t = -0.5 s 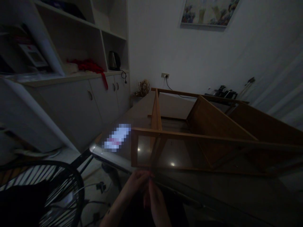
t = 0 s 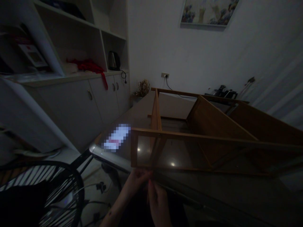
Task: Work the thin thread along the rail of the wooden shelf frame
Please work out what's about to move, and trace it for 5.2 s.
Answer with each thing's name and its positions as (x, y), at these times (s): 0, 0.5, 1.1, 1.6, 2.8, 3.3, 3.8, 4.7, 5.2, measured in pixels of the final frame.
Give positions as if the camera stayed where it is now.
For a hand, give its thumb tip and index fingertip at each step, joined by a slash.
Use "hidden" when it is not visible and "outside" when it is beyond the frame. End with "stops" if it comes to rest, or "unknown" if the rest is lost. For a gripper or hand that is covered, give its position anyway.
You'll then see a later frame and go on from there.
right hand: (148, 187)/(146, 184) (150, 184)/(147, 193) (150, 181)/(147, 192) (152, 182)/(146, 187) (150, 181)/(147, 193) (151, 180)/(146, 191) (150, 181)/(145, 189) (150, 181)/(146, 186) (155, 179)/(145, 192)

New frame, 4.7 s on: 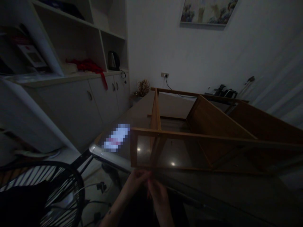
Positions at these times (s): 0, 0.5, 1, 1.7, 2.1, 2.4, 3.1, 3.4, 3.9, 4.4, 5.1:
right hand: (150, 180)/(146, 186) (155, 178)/(145, 192) (150, 180)/(147, 193) (151, 182)/(144, 194) (150, 181)/(146, 193) (153, 179)/(145, 189) (152, 179)/(145, 193) (150, 181)/(148, 197) (157, 181)/(150, 196) (143, 190)/(148, 182) (149, 185)/(150, 178)

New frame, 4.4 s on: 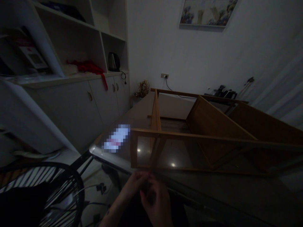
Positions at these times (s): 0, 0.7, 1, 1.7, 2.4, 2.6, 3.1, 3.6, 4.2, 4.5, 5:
right hand: (143, 191)/(148, 183) (149, 186)/(150, 178) (148, 186)/(150, 181) (147, 189)/(145, 190) (151, 189)/(149, 183) (148, 188)/(148, 188) (149, 186)/(146, 185) (152, 185)/(148, 181) (149, 186)/(145, 186) (151, 184)/(146, 191) (152, 184)/(148, 186)

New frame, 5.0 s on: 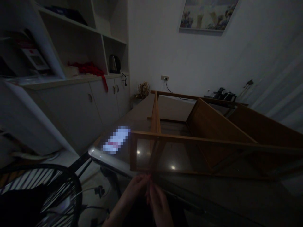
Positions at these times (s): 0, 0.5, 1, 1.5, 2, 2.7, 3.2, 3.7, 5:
left hand: (151, 175)/(150, 188) (150, 175)/(152, 184) (152, 174)/(151, 186) (151, 176)/(153, 186) (151, 176)/(150, 184) (151, 175)/(151, 182) (150, 173)/(154, 180) stops
right hand: (151, 187)/(147, 189) (151, 190)/(150, 188) (151, 189)/(149, 189) (150, 187)/(147, 189) (148, 190)/(145, 188) (149, 188)/(149, 186) (150, 188)/(149, 197) (152, 186)/(148, 197) (146, 187)/(144, 185)

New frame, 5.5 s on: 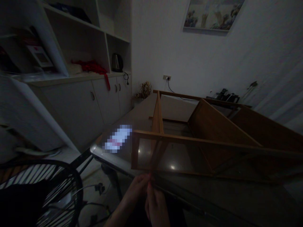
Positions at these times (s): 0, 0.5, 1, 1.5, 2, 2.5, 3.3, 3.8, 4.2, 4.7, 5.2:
right hand: (146, 192)/(145, 194) (153, 183)/(142, 199) (152, 190)/(149, 197) (151, 190)/(148, 191) (151, 191)/(146, 190) (151, 192)/(148, 191) (153, 190)/(149, 192) (151, 192)/(148, 194) (151, 191)/(148, 193) (152, 190)/(149, 191) (152, 191)/(151, 191)

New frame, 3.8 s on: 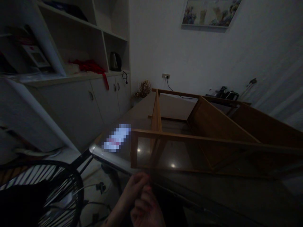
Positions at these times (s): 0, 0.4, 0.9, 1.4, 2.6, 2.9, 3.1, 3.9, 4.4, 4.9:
right hand: (151, 190)/(148, 192) (151, 189)/(148, 192) (152, 188)/(150, 189) (152, 189)/(151, 189) (150, 187)/(146, 183) (151, 188)/(146, 183) (151, 187)/(147, 182) (151, 185)/(146, 186) (151, 183)/(144, 188) (155, 184)/(146, 190)

